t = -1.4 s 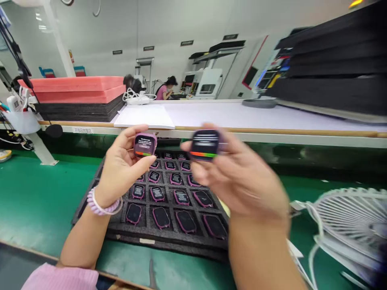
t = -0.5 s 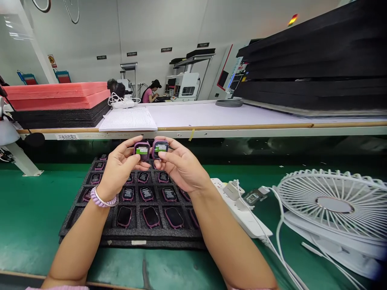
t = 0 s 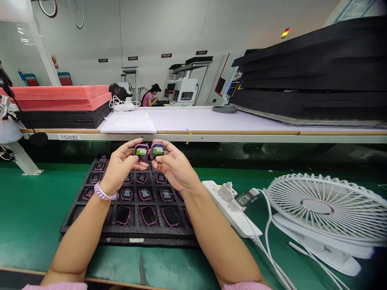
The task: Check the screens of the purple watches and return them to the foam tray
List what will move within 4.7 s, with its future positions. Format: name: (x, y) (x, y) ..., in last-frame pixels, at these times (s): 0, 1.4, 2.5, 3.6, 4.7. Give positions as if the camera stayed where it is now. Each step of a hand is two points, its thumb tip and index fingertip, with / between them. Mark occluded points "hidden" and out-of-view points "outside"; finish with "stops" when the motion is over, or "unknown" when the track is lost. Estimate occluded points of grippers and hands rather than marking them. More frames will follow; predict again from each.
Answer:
purple smartwatch: (141, 152) (130, 126) (128, 118) (132, 161) (139, 156)
purple smartwatch: (158, 151) (159, 128) (148, 118) (150, 162) (156, 156)
left hand: (141, 159)/(142, 140) (132, 138)/(129, 112) (136, 131)/(128, 106) (143, 168)/(134, 148) (146, 160)/(141, 145)
right hand: (155, 158)/(155, 142) (157, 130)/(156, 119) (146, 129)/(142, 106) (152, 172)/(147, 150) (155, 163)/(151, 146)

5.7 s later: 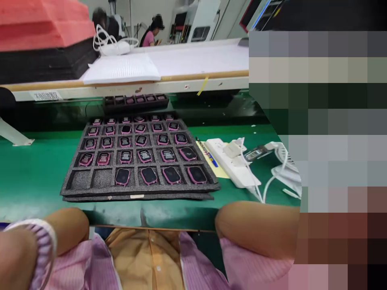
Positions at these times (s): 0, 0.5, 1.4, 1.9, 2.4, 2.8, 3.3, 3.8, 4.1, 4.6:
purple smartwatch: hidden hidden (124, 110) (82, 170) (77, 183) (74, 181) stops
purple smartwatch: hidden hidden (147, 121) (112, 167) (105, 181) stops
purple smartwatch: (122, 176) (122, 176) (122, 176) (122, 176) (122, 176) (128, 179) (115, 118) (121, 110) (126, 115) (121, 113)
purple smartwatch: (149, 176) (149, 176) (149, 176) (148, 177) (147, 178) (146, 179) (146, 132) (144, 109) (145, 108) (143, 113)

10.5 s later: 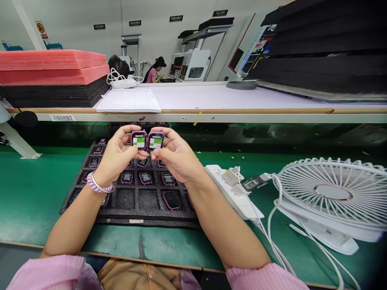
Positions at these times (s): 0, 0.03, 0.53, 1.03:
right hand: (152, 151)/(152, 131) (152, 151)/(153, 131) (153, 141)/(155, 133) (152, 147)/(154, 133)

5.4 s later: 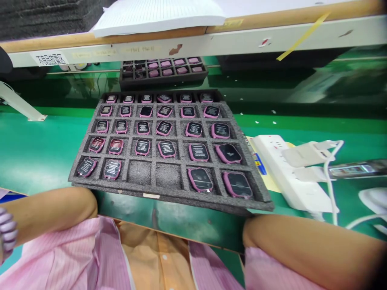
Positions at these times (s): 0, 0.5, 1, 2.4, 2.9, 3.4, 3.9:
purple smartwatch: hidden hidden (127, 40) (180, 70) (169, 66) hidden hidden
purple smartwatch: hidden hidden hidden (246, 57) (221, 55) hidden hidden

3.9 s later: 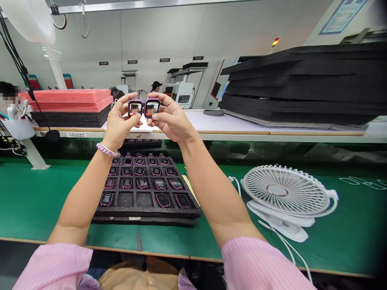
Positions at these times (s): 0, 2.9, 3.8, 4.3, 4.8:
purple smartwatch: (135, 109) (100, 164) (129, 199) stops
purple smartwatch: (152, 108) (158, 163) (143, 198) hidden hidden
purple smartwatch: (163, 200) (163, 200) (165, 201) (167, 201) (157, 173)
purple smartwatch: (183, 201) (183, 201) (183, 201) (184, 203) (176, 182)
left hand: (145, 116)/(136, 95) (108, 164)/(107, 158) (128, 206)/(131, 190) (168, 203)/(159, 198) (159, 178)/(156, 174)
right hand: (151, 117)/(148, 97) (154, 164)/(151, 162) (143, 204)/(140, 191) (182, 196)/(192, 201) (171, 186)/(174, 187)

